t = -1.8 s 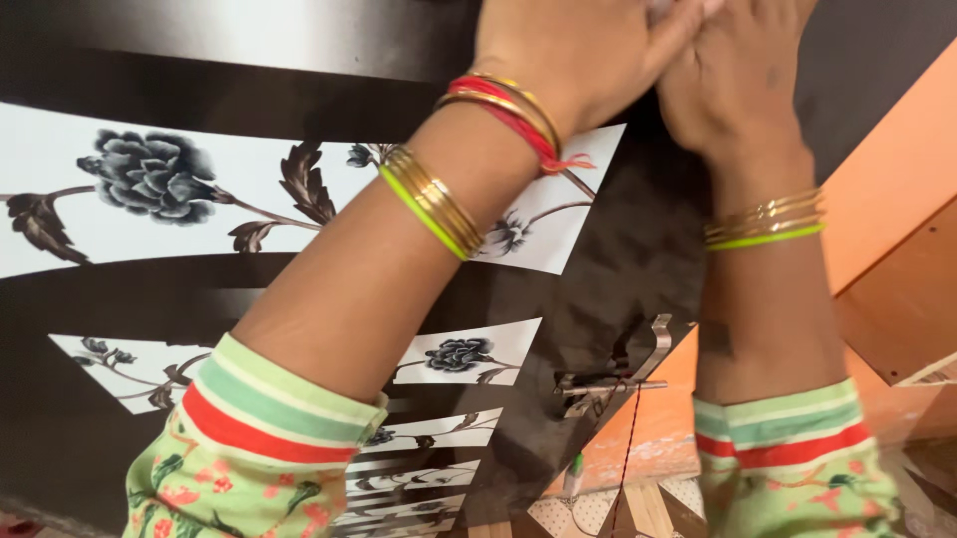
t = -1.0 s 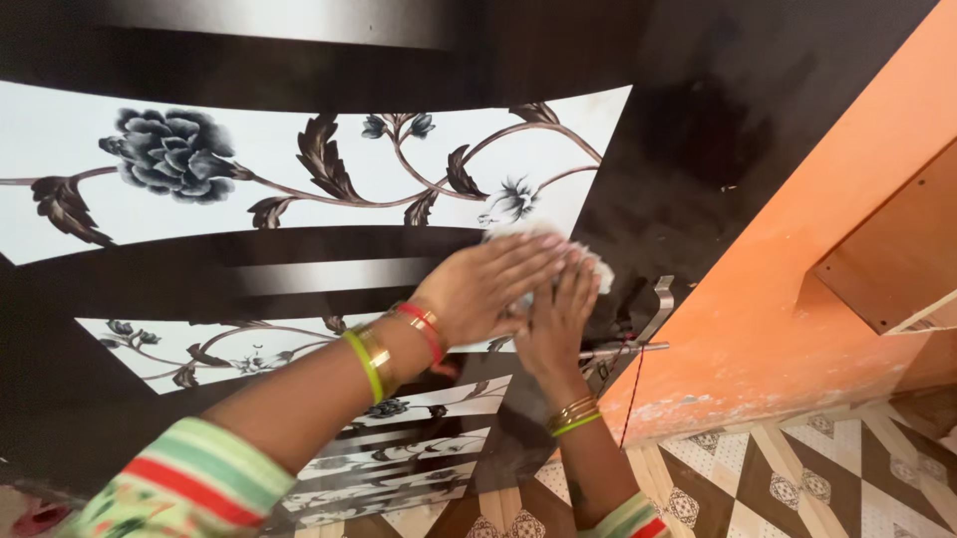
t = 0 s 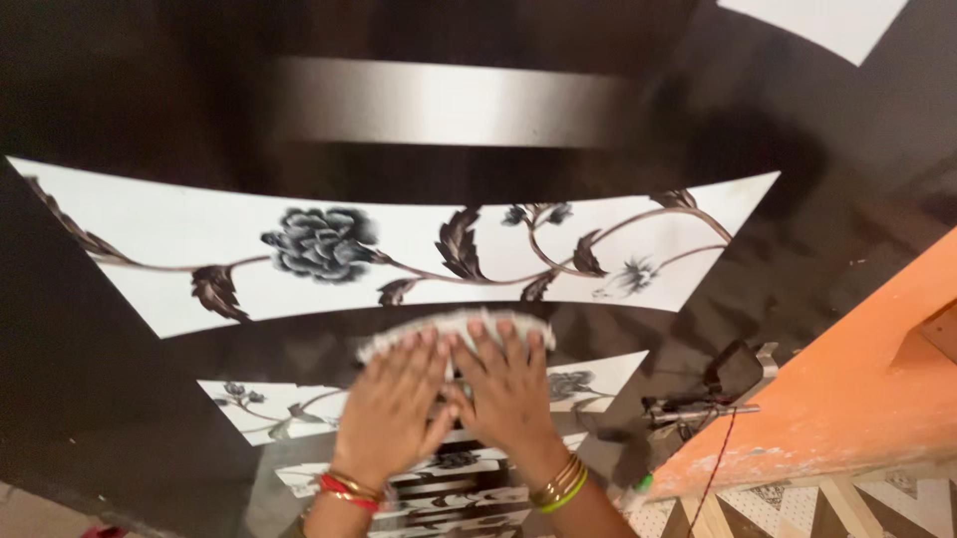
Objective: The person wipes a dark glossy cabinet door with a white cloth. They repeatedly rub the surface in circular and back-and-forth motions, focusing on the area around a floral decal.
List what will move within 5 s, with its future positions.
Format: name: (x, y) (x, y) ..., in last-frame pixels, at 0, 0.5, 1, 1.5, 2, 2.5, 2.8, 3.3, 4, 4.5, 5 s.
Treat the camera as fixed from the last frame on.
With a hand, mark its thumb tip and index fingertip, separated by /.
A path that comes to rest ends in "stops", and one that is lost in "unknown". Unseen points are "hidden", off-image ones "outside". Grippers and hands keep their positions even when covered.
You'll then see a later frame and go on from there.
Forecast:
white cloth: (456, 335) (476, 278) (652, 277) (624, 328) (265, 278) (600, 243) (667, 325) (450, 236) (380, 289) (712, 267) (556, 306)
left hand: (455, 402)/(441, 337) (486, 365)/(454, 282) (648, 351)/(650, 271) (641, 408)/(636, 326) (298, 371)/(211, 287) (629, 345)/(582, 248) (695, 403)/(691, 310) (467, 331)/(423, 230) (437, 365)/(349, 288) (720, 355)/(704, 253) (579, 390)/(561, 305)
right hand: (442, 379)/(450, 328) (467, 337)/(472, 278) (606, 304)/(651, 259) (581, 361)/(636, 320) (289, 335)/(238, 275) (559, 315)/(587, 242) (635, 344)/(681, 314) (413, 308)/(443, 227) (408, 335)/(375, 291) (638, 290)/(699, 244) (513, 359)/(551, 303)

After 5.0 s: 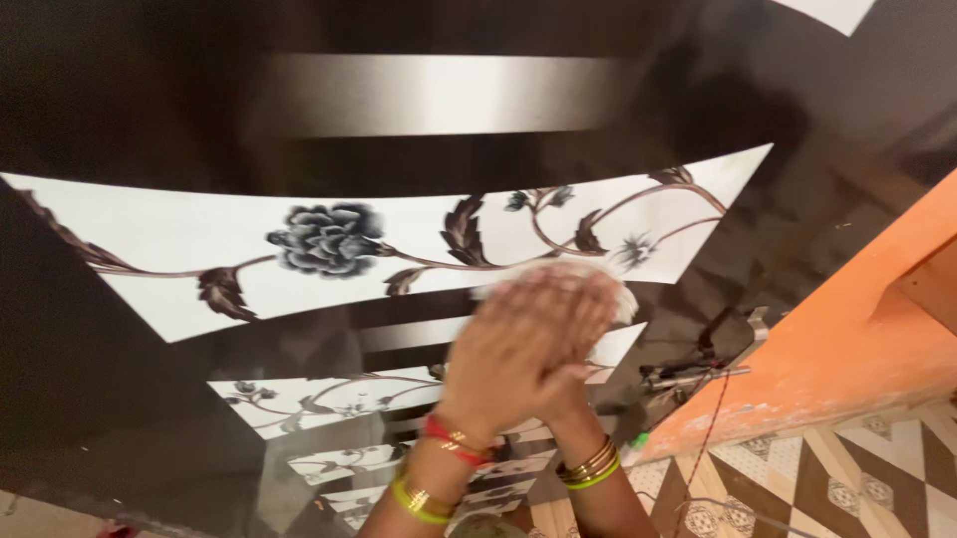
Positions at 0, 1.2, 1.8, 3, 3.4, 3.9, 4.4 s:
white cloth: (556, 290) (584, 288) (562, 354) (578, 352) (636, 304) (385, 297) (311, 199)
left hand: (582, 371)/(561, 289) (617, 347)/(578, 282) (586, 420)/(575, 352) (605, 414)/(569, 353) (663, 378)/(651, 296) (405, 376)/(351, 294) (368, 278)/(264, 199)
right hand: (515, 343)/(552, 287) (581, 328)/(586, 282) (518, 402)/(554, 357) (577, 389)/(574, 354) (596, 348)/(644, 298) (376, 370)/(361, 294) (339, 275)/(287, 210)

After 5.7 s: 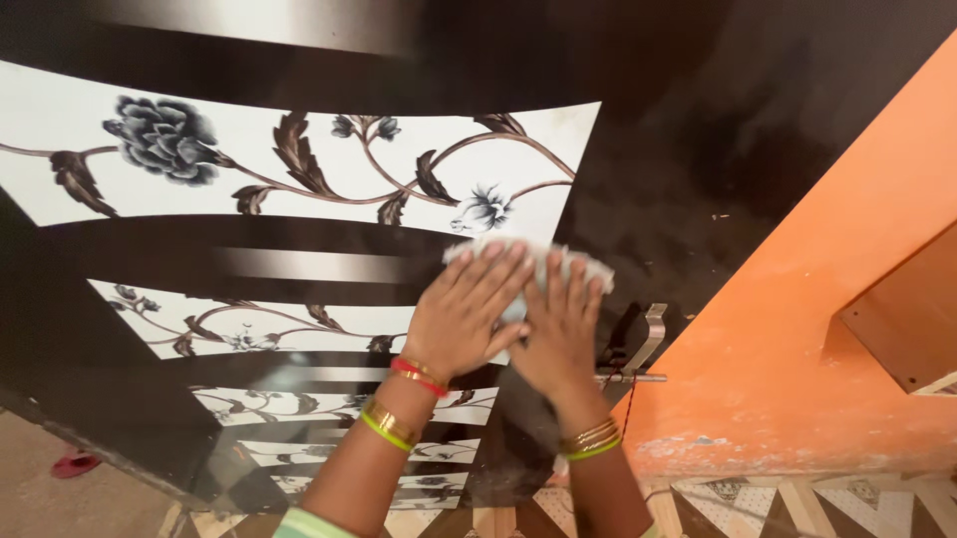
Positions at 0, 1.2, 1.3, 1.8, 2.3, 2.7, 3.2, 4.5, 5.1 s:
white cloth: (531, 269) (218, 239) (246, 237) (540, 117) (504, 326) (445, 185) (148, 152) (497, 41) (546, 312)
left hand: (529, 323)/(527, 255) (253, 304)/(189, 252) (285, 290)/(208, 240) (552, 206)/(528, 101) (478, 388)/(500, 317) (422, 277)/(423, 173) (182, 245)/(116, 157) (502, 162)/(470, 22) (523, 375)/(542, 304)
right hand: (513, 320)/(529, 261) (246, 293)/(195, 234) (275, 278)/(219, 229) (511, 182)/(548, 112) (474, 363)/(514, 320) (420, 243)/(454, 183) (158, 240)/(121, 154) (464, 119)/(507, 29) (508, 344)/(554, 305)

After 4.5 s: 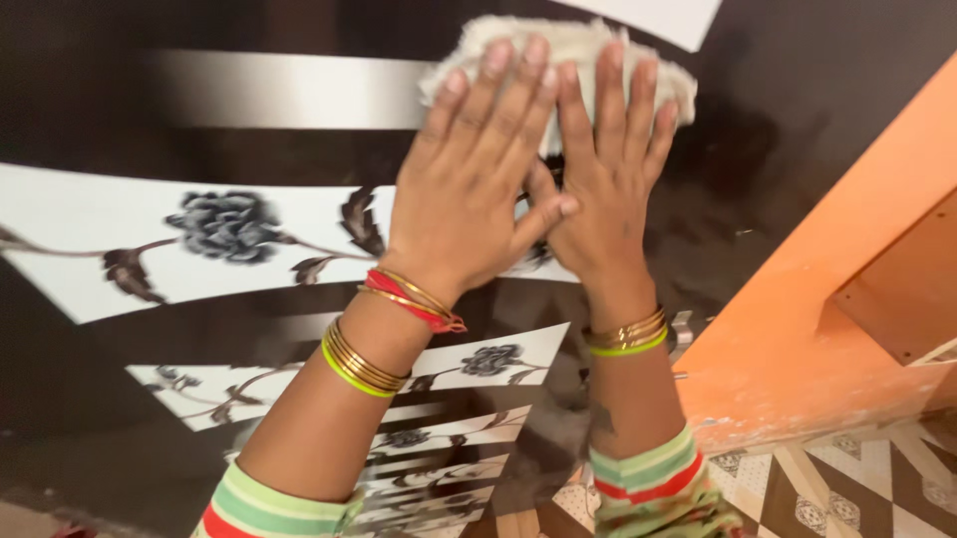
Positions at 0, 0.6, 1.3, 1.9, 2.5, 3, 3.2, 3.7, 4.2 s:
white cloth: (561, 82) (574, 321) (615, 210) (305, 15) (94, 269) (206, 242) (263, 154) (563, 113) (552, 304)
left hand: (575, 195)/(543, 68) (566, 386)/(576, 316) (584, 276)/(612, 196) (306, 138)/(266, 5) (188, 334)/(67, 285) (288, 321)/(181, 255) (346, 257)/(233, 161) (544, 221)/(550, 107) (527, 351)/(545, 298)
right hand: (517, 152)/(564, 69) (537, 356)/(577, 313) (581, 260)/(619, 203) (275, 134)/outside (108, 371)/(43, 268) (217, 347)/(175, 239) (264, 254)/(233, 148) (542, 187)/(571, 99) (529, 340)/(553, 293)

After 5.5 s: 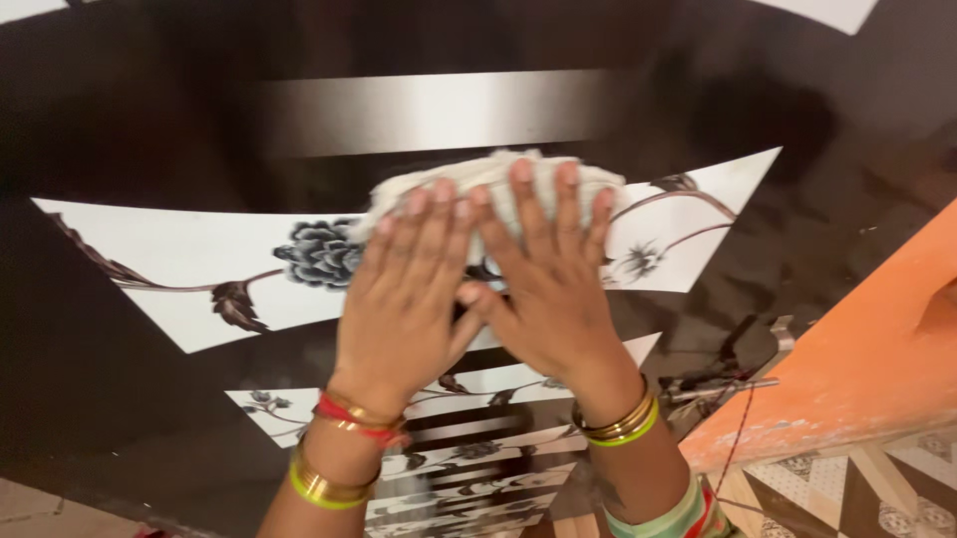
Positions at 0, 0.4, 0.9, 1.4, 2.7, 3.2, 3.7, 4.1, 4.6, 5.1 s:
white cloth: (490, 202) (269, 282) (399, 316) (640, 273) (324, 368) (476, 281) (627, 315) (608, 324) (407, 294) (341, 389)
left hand: (480, 279)/(461, 198) (320, 352)/(236, 297) (432, 387)/(380, 324) (620, 334)/(628, 267) (360, 399)/(301, 371) (486, 335)/(453, 283) (610, 361)/(620, 308) (590, 370)/(604, 319) (400, 347)/(384, 297) (366, 420)/(320, 389)
right hand: (457, 286)/(477, 189) (257, 383)/(236, 285) (406, 383)/(394, 311) (621, 325)/(644, 263) (324, 436)/(309, 360) (474, 347)/(471, 279) (609, 363)/(634, 306) (590, 373)/(620, 315) (392, 358)/(402, 288) (328, 434)/(311, 387)

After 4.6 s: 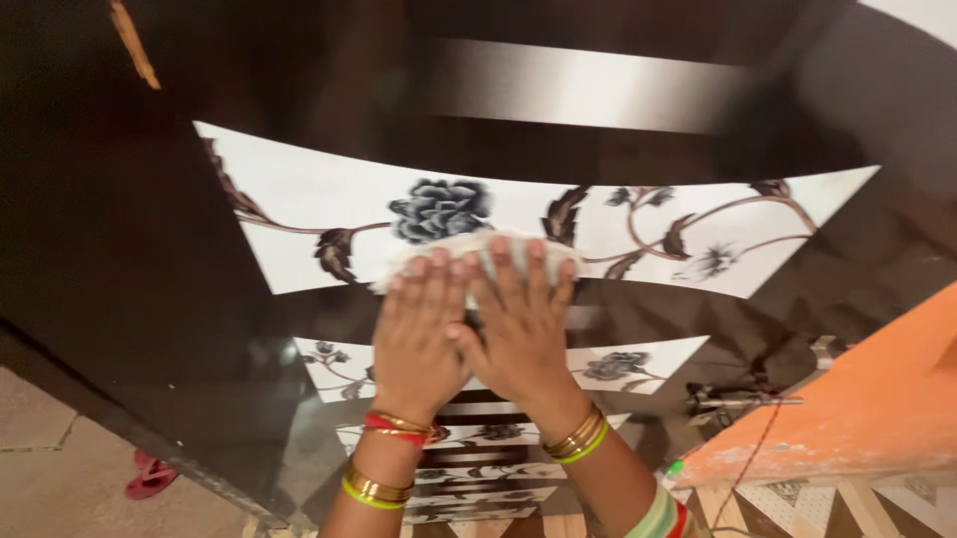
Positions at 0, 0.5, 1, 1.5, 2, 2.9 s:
white cloth: (476, 265) (387, 349) (542, 301) (682, 329) (642, 358) (362, 344)
left hand: (459, 315)/(454, 263) (401, 383)/(364, 347) (544, 360)/(523, 304) (666, 372)/(677, 325) (629, 398)/(636, 349) (369, 379)/(340, 341)
right hand: (452, 324)/(474, 258) (376, 390)/(367, 341) (531, 351)/(542, 293) (658, 368)/(686, 320) (623, 394)/(643, 349) (350, 394)/(348, 338)

